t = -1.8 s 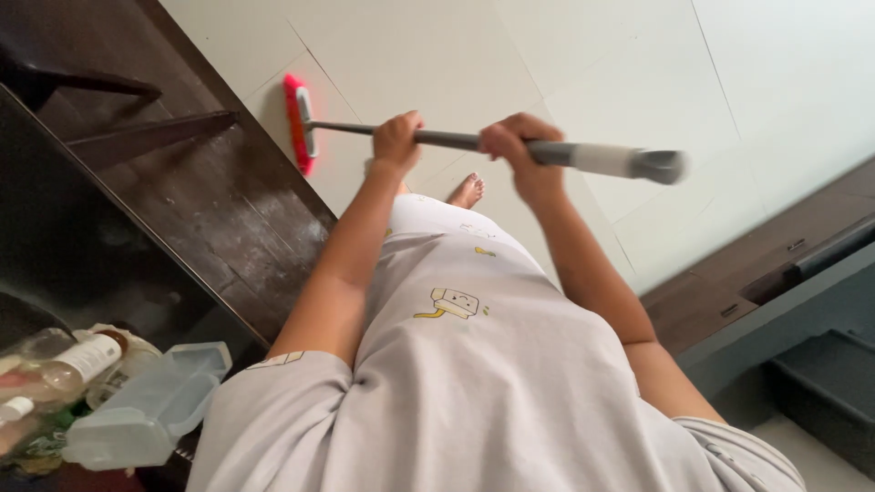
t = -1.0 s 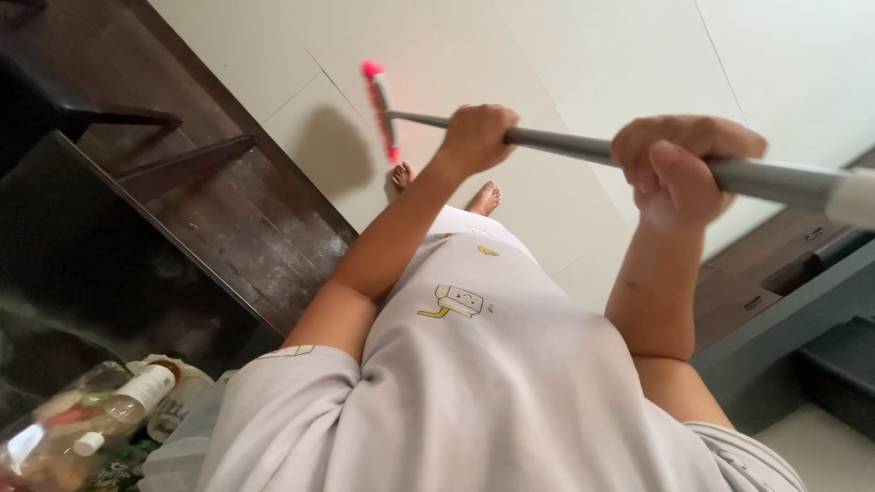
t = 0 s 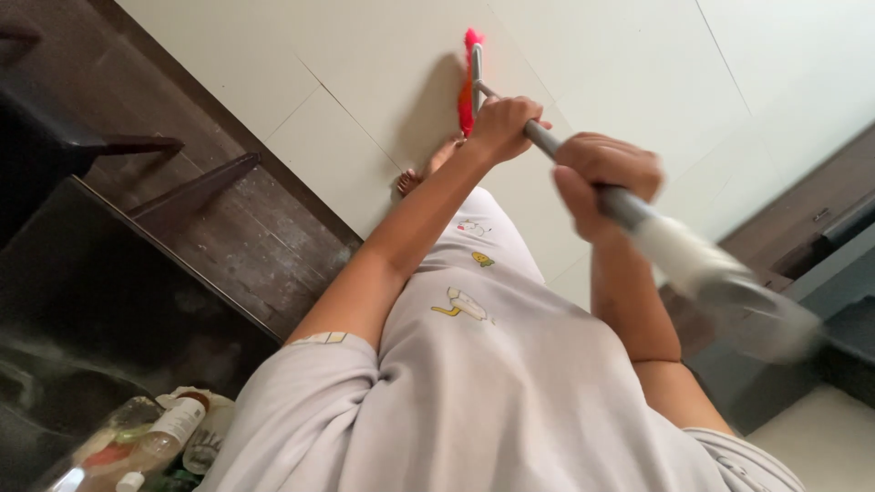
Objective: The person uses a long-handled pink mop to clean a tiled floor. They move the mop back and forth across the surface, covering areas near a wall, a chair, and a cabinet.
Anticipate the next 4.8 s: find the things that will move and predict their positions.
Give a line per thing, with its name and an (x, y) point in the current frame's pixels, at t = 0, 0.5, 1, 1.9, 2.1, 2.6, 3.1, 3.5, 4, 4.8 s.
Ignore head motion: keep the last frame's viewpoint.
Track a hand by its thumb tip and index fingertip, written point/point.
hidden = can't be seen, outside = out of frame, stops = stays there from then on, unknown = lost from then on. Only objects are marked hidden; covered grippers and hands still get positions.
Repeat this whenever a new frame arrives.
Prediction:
pink broom with long grey handle: (540, 137) (415, 82) (540, 11) outside outside outside outside outside outside outside
left hand: (543, 122)/(532, 126) (398, 91)/(403, 97) (532, 26)/(527, 34) (330, 23)/(337, 26) (354, 12)/(363, 12) outside (285, 15)/(288, 19) outside outside outside
right hand: (552, 160)/(584, 198) (485, 44)/(505, 78) outside/(593, 15) outside outside outside outside outside outside outside

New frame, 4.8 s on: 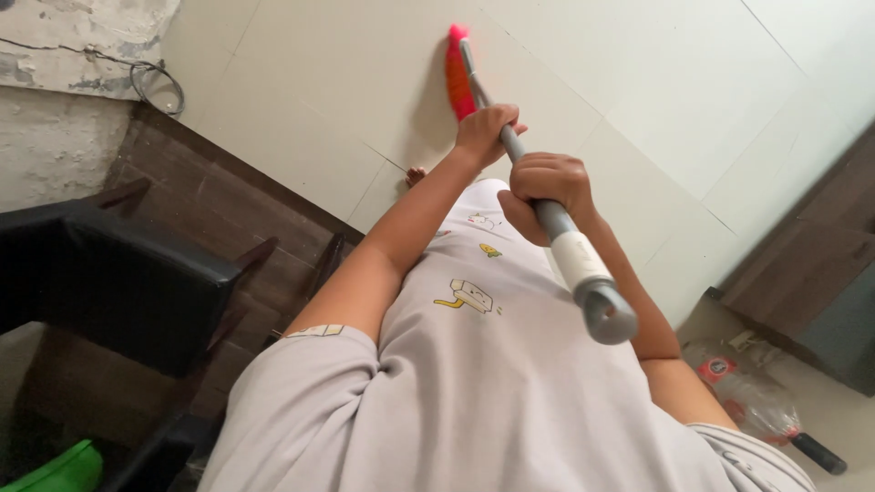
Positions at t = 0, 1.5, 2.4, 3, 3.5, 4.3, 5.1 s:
pink broom with long grey handle: (511, 141) (503, 12) (371, 5) (278, 62) (345, 17) (244, 67) outside
left hand: (525, 127)/(509, 131) (490, 26)/(490, 23) (386, 18)/(390, 20) (294, 80)/(297, 82) (366, 33)/(377, 33) (266, 85)/(272, 88) outside
right hand: (504, 186)/(539, 212) outside outside/(390, 5) outside/(328, 7) outside/(347, 18) (228, 4)/(264, 34) outside

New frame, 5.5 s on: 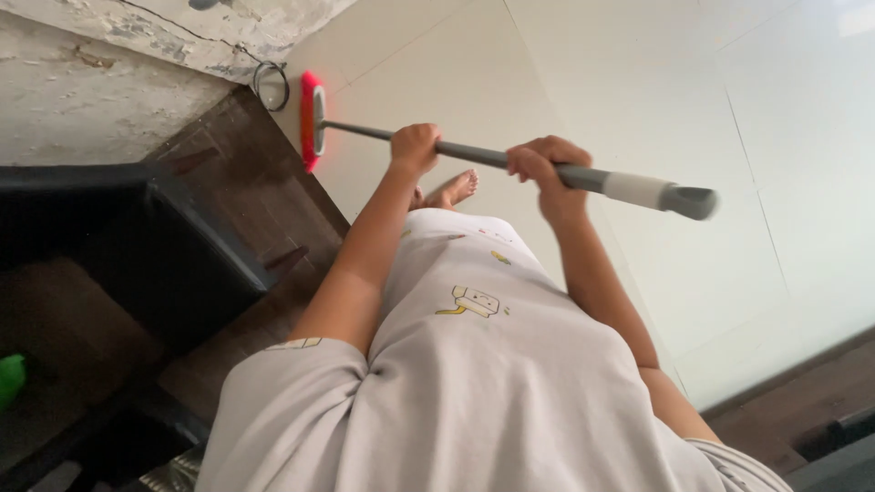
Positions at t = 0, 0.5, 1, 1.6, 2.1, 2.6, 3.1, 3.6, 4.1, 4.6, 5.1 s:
pink broom with long grey handle: (451, 150) (581, 118) (484, 78) (353, 89) (393, 80) (400, 85) (436, 72) (401, 99) (447, 85) (466, 103) (464, 82)
left hand: (432, 147)/(436, 149) (562, 115)/(573, 120) (460, 85)/(468, 87) (343, 104)/(351, 109) (387, 94)/(395, 97) (391, 98)/(399, 103) (426, 77)/(439, 82) (392, 106)/(402, 113) (438, 85)/(451, 93) (453, 98)/(465, 108) (464, 90)/(465, 87)
right hand: (519, 151)/(528, 178) (640, 114)/(647, 161) (621, 49)/(642, 81) (421, 43)/(439, 67) (455, 29)/(469, 62) (496, 33)/(513, 69) (498, 58)/(512, 98) (480, 76)/(497, 110) (504, 90)/(516, 128) (532, 105)/(534, 146) (539, 103)/(538, 137)

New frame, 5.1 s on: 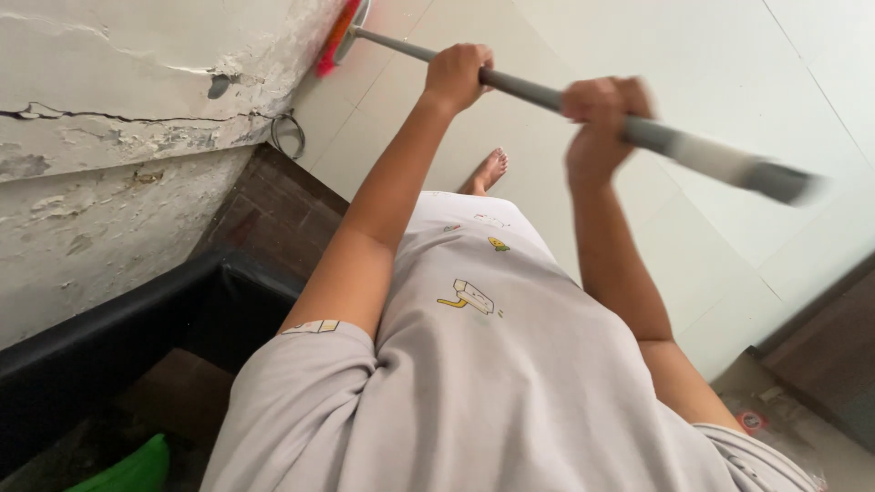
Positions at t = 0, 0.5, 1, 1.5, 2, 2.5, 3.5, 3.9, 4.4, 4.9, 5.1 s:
pink broom with long grey handle: (498, 81) (527, 110) (483, 109) (532, 105) (512, 126) (528, 110) (502, 112) (542, 143) (540, 150) (541, 174) (568, 175)
left hand: (487, 81)/(488, 78) (509, 102)/(522, 106) (465, 99)/(481, 98) (509, 95)/(524, 98) (492, 116)/(506, 122) (503, 103)/(510, 108) (480, 107)/(489, 108) (525, 131)/(539, 135) (515, 137)/(525, 139) (530, 160)/(535, 165) (563, 159)/(567, 164)
right hand: (601, 90)/(609, 125) (601, 118)/(612, 159) (546, 112)/(555, 149) (628, 109)/(635, 155) (587, 137)/(584, 178) (635, 131)/(628, 169) (596, 116)/(596, 151) (618, 157)/(618, 203) (649, 191)/(656, 222) (608, 206)/(610, 246) (612, 202)/(618, 242)

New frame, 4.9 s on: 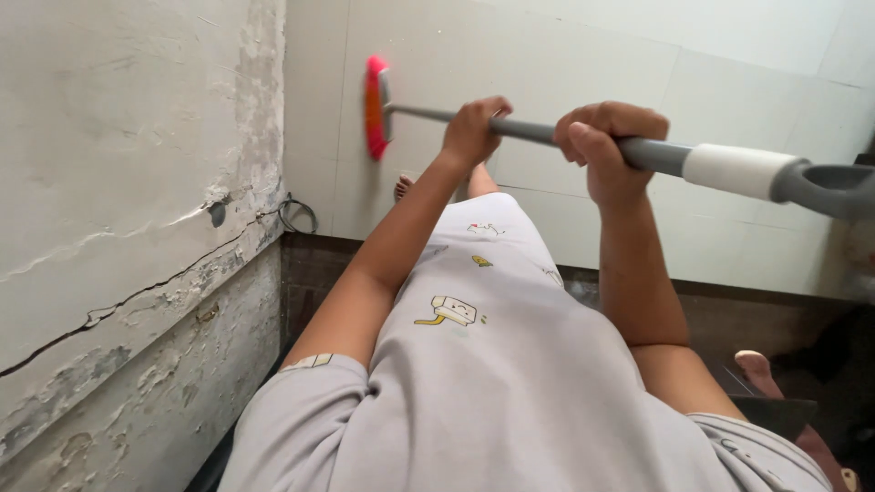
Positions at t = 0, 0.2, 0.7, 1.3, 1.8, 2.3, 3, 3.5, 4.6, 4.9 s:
pink broom with long grey handle: (507, 127) (530, 114) (446, 106) (548, 44) (451, 41) (477, 32) (407, 5) outside (540, 0) (625, 3)
left hand: (497, 118)/(506, 119) (525, 99)/(532, 101) (436, 110)/(443, 104) (537, 44)/(549, 46) (436, 57)/(443, 59) (471, 56)/(492, 57) (403, 27)/(417, 32) (496, 20)/(499, 25) (544, 22)/(525, 33) (596, 47)/(583, 40)
right hand: (572, 124)/(597, 159) (569, 120)/(598, 153) (515, 71)/(522, 90) (592, 18)/(621, 55) outside/(552, 19) outside/(522, 18) outside outside outside outside

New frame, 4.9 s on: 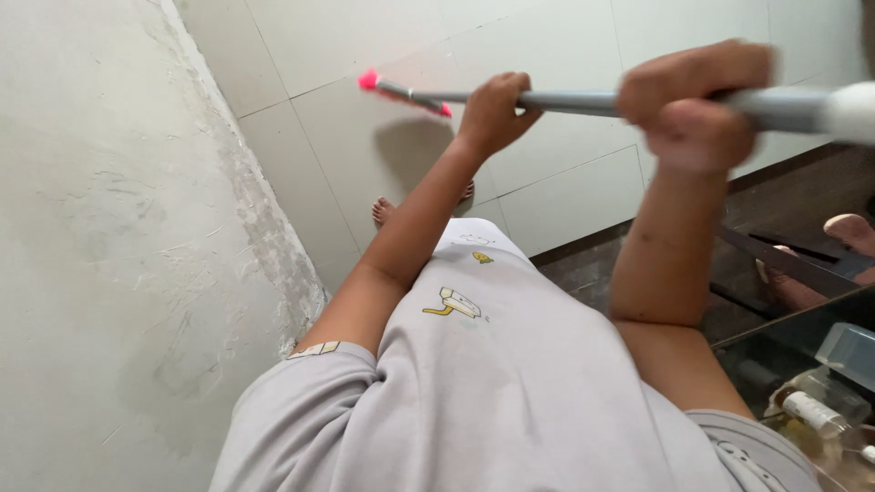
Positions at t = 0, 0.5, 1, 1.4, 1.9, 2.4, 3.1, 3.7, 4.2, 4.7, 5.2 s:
pink broom with long grey handle: (537, 101) (507, 105) (530, 57) (579, 87) (523, 44) (457, 11) outside (376, 8) outside outside (402, 15)
left hand: (531, 106)/(517, 107) (508, 92)/(489, 106) (529, 46)/(505, 62) (565, 86)/(542, 101) (521, 37)/(499, 50) (445, 46)/(434, 51) (471, 15)/(487, 5) (371, 41)/(376, 44) (421, 1)/outside outside (394, 51)/(402, 50)
right hand: (659, 115)/(651, 113) (542, 90)/(579, 115) (589, 67)/(614, 92) (677, 28)/(726, 41) (557, 57)/(593, 73) outside outside outside outside outside outside

